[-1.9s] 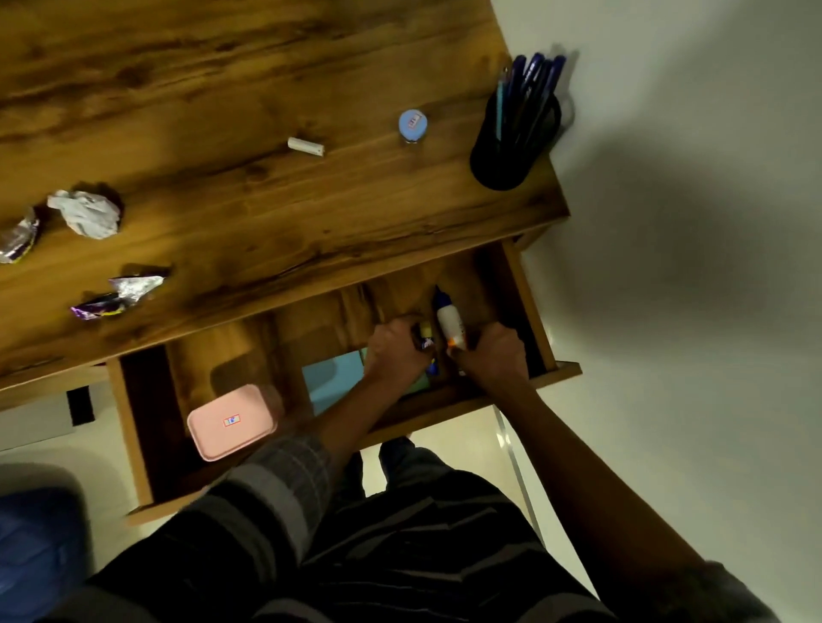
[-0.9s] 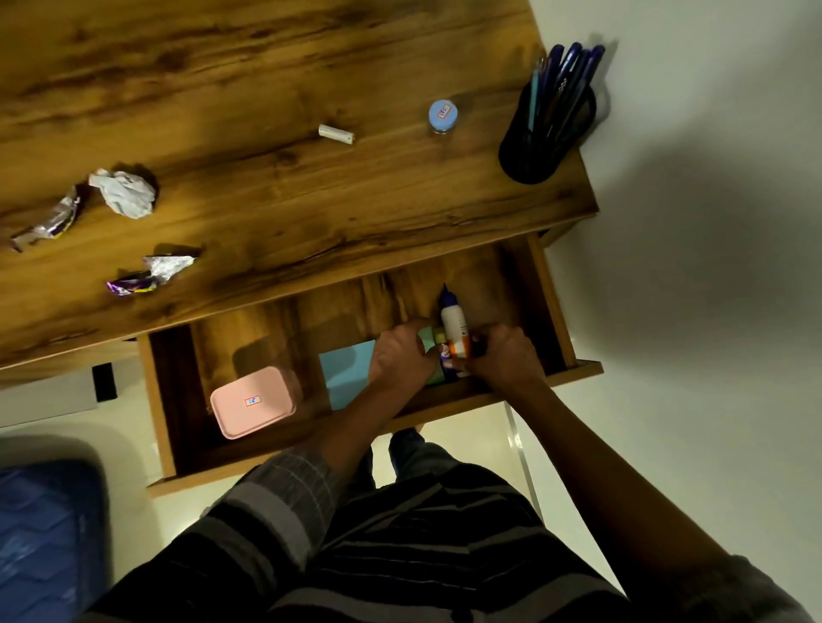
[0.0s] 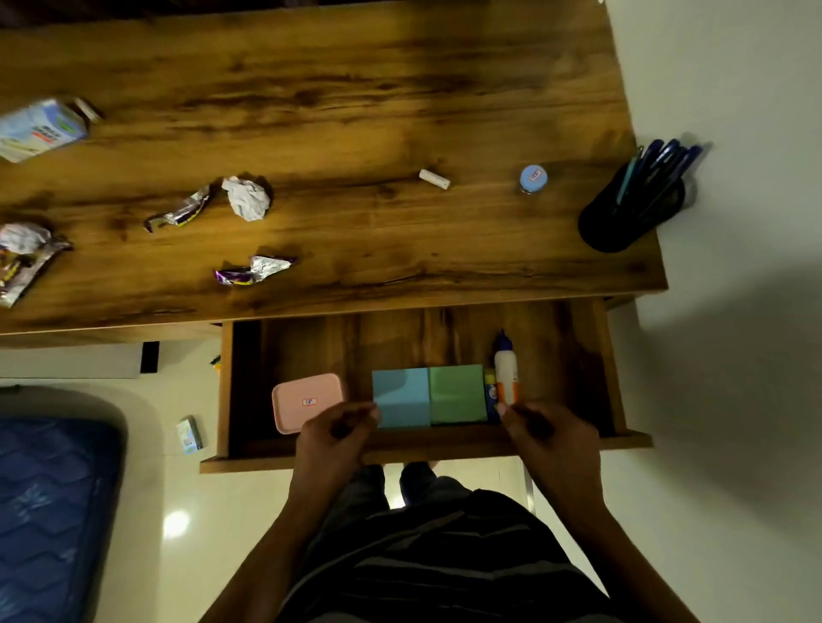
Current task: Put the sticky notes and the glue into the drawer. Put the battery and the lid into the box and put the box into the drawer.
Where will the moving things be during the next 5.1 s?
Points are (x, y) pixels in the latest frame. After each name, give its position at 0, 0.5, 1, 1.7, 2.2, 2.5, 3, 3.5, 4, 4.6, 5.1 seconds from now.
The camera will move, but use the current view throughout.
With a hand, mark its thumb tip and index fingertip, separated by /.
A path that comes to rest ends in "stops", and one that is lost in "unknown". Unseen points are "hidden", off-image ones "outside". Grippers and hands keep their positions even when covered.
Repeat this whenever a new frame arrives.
pink box lid: (308, 402) (312, 401) (318, 389) (340, 214) (333, 226) (333, 226) (333, 226) (333, 226) (333, 226) (333, 226) (305, 218)
clear plastic box: (312, 405) (316, 406) (322, 393) (345, 224) (341, 251) stops
wooden drawer: (421, 383) (421, 383) (421, 383) (421, 383) (421, 383) (421, 383) (413, 380) (417, 337) (410, 318) (410, 311) hidden
left hand: (374, 414)/(374, 409) (327, 406)/(290, 390) (356, 391)/(291, 366) (375, 223)/(310, 187) (397, 205)/(297, 152) (218, 382)/(172, 384) (207, 423)/(292, 436) (212, 341)/(285, 339) (196, 291)/(289, 301) (251, 308)/(263, 313) (316, 267)/(263, 191)
right hand: (505, 412)/(508, 414) (498, 424)/(499, 452) (489, 423)/(498, 448) (493, 433)/(499, 438) (519, 449)/(522, 461) (564, 445)/(572, 434) (609, 373)/(544, 392) (616, 294)/(547, 309) (617, 253)/(539, 292) (508, 282)/(514, 287) (277, 238)/(287, 175)

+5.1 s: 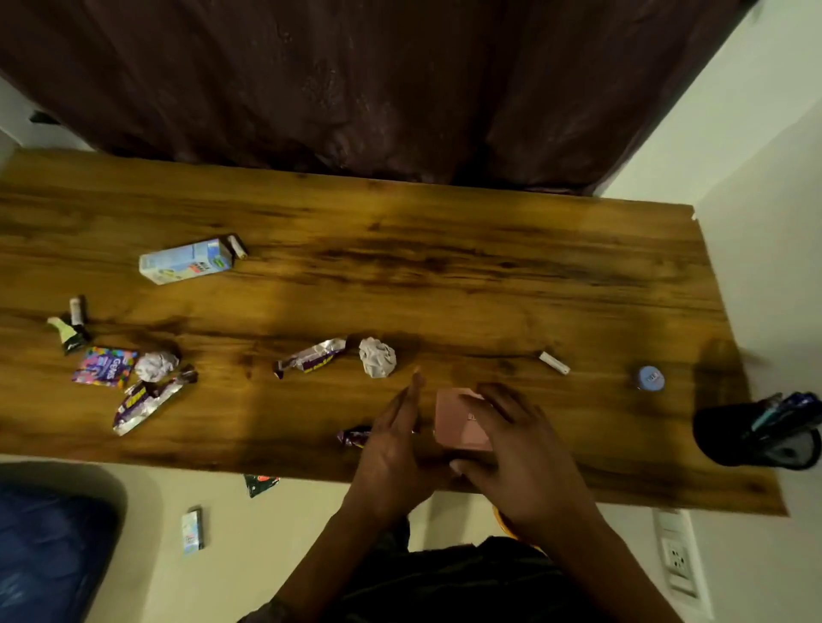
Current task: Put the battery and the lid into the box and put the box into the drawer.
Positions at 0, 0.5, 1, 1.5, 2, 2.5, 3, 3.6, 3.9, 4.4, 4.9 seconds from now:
pink box lid: (462, 417) (453, 416) (463, 406) (502, 367) (586, 424) (591, 429) (591, 429) (591, 429) (591, 429) (591, 429) hidden
clear plastic box: (460, 430) (452, 431) (457, 429) (468, 425) (472, 422) (469, 423) (470, 423) (464, 417) (470, 414) (435, 413) (306, 436)
white battery: (555, 364) (555, 364) (555, 364) (555, 364) (555, 364) (555, 364) (545, 366) (444, 412) (447, 415) (79, 425) (79, 425)
left hand: (466, 467)/(416, 375) (456, 432)/(441, 351) (460, 426)/(445, 367) (463, 428)/(454, 377) (461, 437)/(455, 373) (457, 437)/(455, 377) (460, 433)/(453, 377) (465, 422)/(444, 380) (462, 426)/(443, 381) (428, 427)/(399, 388) (283, 462)/(244, 423)
right hand: (450, 450)/(458, 380) (461, 456)/(456, 375) (462, 431)/(434, 337) (482, 409)/(479, 313) (562, 463)/(588, 411) (562, 388)/(562, 378) (541, 374)/(538, 356) (445, 409)/(448, 393) (453, 403)/(445, 391) (433, 416)/(431, 395) (287, 452)/(292, 427)

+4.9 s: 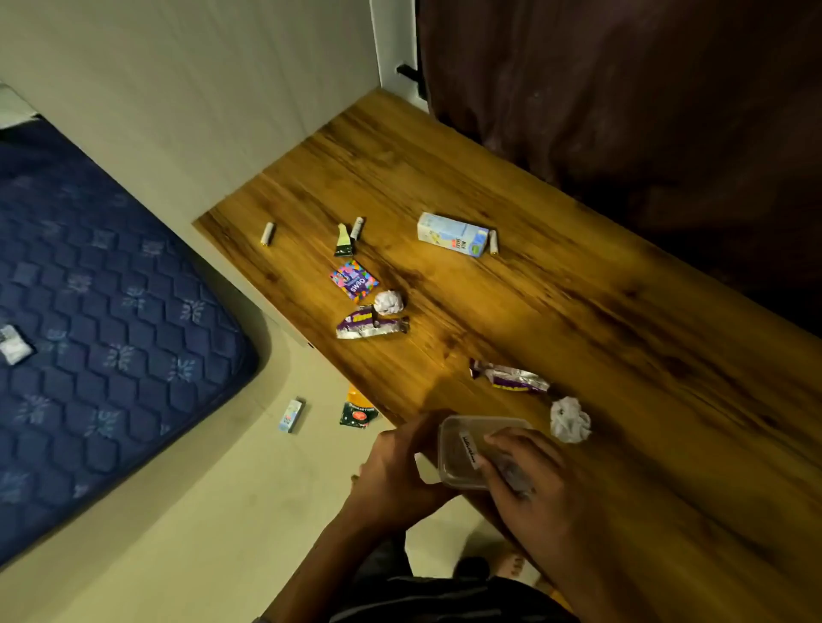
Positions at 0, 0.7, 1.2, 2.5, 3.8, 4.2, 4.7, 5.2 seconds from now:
clear plastic box: (482, 452) (307, 341) (292, 293) (289, 284) stops
white battery: (267, 234) (267, 234) (267, 234) (293, 229) (296, 293) stops
white battery: (357, 227) (357, 227) (357, 227) (357, 227) (357, 227) (357, 227) (363, 226) (287, 247)
left hand: (473, 471)/(456, 412) (293, 366)/(287, 321) (280, 309)/(274, 276) (275, 296)/(283, 263) stops
right hand: (481, 466)/(492, 445) (329, 367)/(340, 350) (272, 276)/(284, 272) (270, 228)/(282, 223) (273, 283)/(290, 280) (300, 250)/(303, 238) (348, 226)/(365, 221) (260, 242)/(272, 222)

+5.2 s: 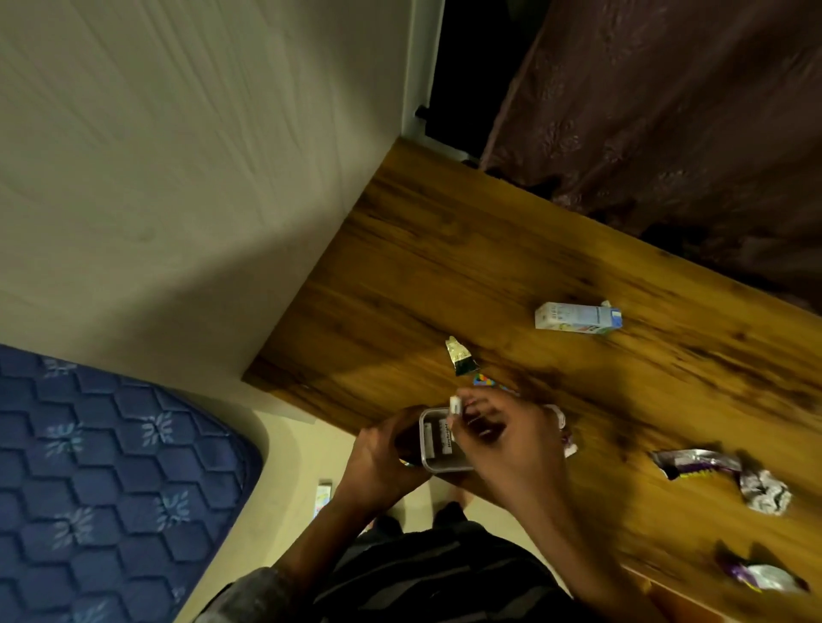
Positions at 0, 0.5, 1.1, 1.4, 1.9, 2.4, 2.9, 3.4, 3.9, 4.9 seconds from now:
clear plastic box: (452, 439) (457, 437) (461, 438) (461, 437) (459, 436) (462, 435) (455, 434) (461, 439) (461, 439) (566, 519)
white battery: (455, 407) (439, 432) (463, 434) stops
white battery: (606, 304) (606, 304) (606, 304) (606, 304) (616, 317) (510, 401) (441, 436) (445, 451) stops
left hand: (443, 464)/(432, 409) (446, 462)/(432, 409) (442, 465)/(433, 414) (448, 466)/(437, 413) (452, 463)/(434, 411) (451, 464)/(433, 413) (455, 465)/(435, 411) (454, 466)/(436, 414) (443, 475)/(435, 418) (565, 570)/(567, 509)
right hand: (448, 425)/(452, 393) (431, 431)/(436, 417) (598, 360)/(600, 350) (644, 305)/(646, 302) (606, 295)/(607, 307) (541, 408)/(552, 394) (439, 436)/(445, 434) (479, 451)/(482, 438) (538, 516)/(544, 509) (744, 572)/(756, 568)

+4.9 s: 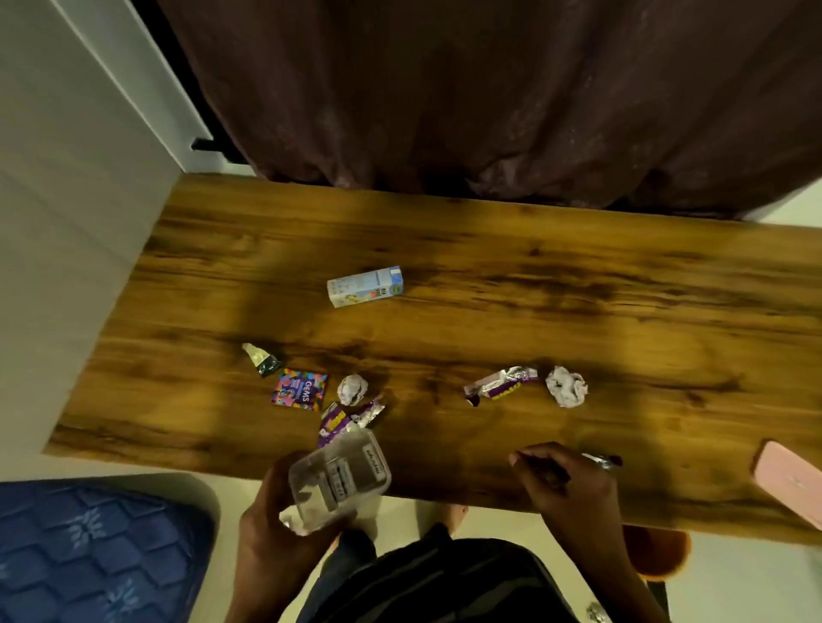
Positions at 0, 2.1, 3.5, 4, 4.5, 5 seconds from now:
pink box lid: (792, 482) (792, 482) (792, 482) (781, 477) (808, 452) (719, 442)
clear plastic box: (339, 478) (718, 443) (709, 439) (717, 441) (714, 442) (700, 452)
small round blue lid: hidden outside (697, 434) (702, 437) (702, 437) hidden
left hand: (351, 526)/(326, 469) (712, 441)/(692, 405) (728, 467)/(686, 410) (718, 463)/(693, 412) (715, 468)/(690, 415) (706, 468)/(675, 415)
right hand: (513, 469)/(520, 461) outside (698, 435)/(690, 422) (781, 501)/(807, 442) (811, 479)/outside (741, 475)/(731, 382)

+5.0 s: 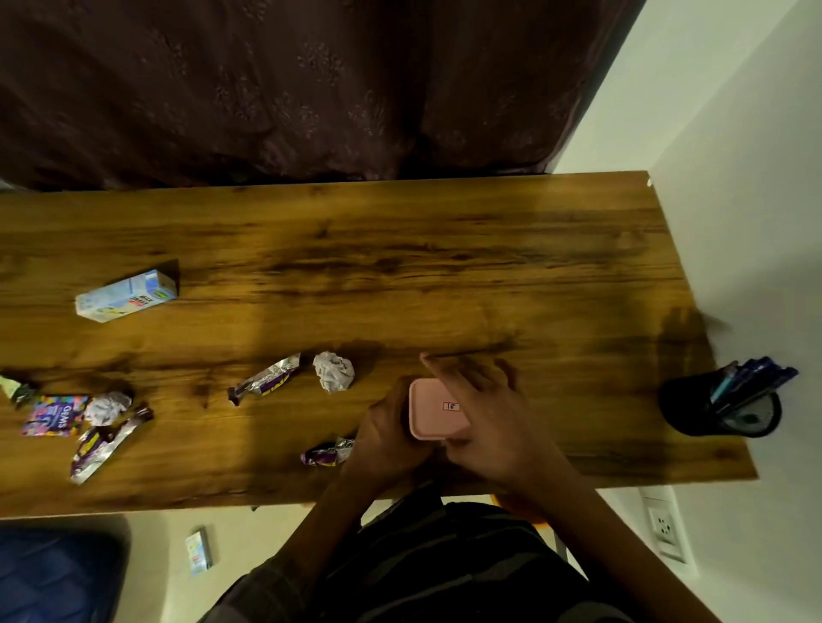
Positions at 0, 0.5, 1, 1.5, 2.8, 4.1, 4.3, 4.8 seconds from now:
pink box lid: (444, 409) (453, 408) (452, 407) (456, 413) (455, 420) outside outside outside
clear plastic box: (443, 419) (453, 417) (452, 415) (456, 420) (455, 427) outside outside outside
wooden drawer: hidden hidden hidden hidden hidden (469, 530) (469, 530) (481, 481)
left hand: (446, 434)/(424, 386) (421, 435)/(395, 371) (409, 407)/(408, 407) (421, 426)/(414, 425) (426, 413)/(419, 414) outside outside outside
right hand: (445, 440)/(426, 350) (461, 410)/(471, 366) (492, 408)/(499, 401) (488, 393)/(485, 384) (484, 420)/(485, 420) (394, 622)/(387, 618) (425, 581)/(413, 574) (502, 494)/(463, 473)

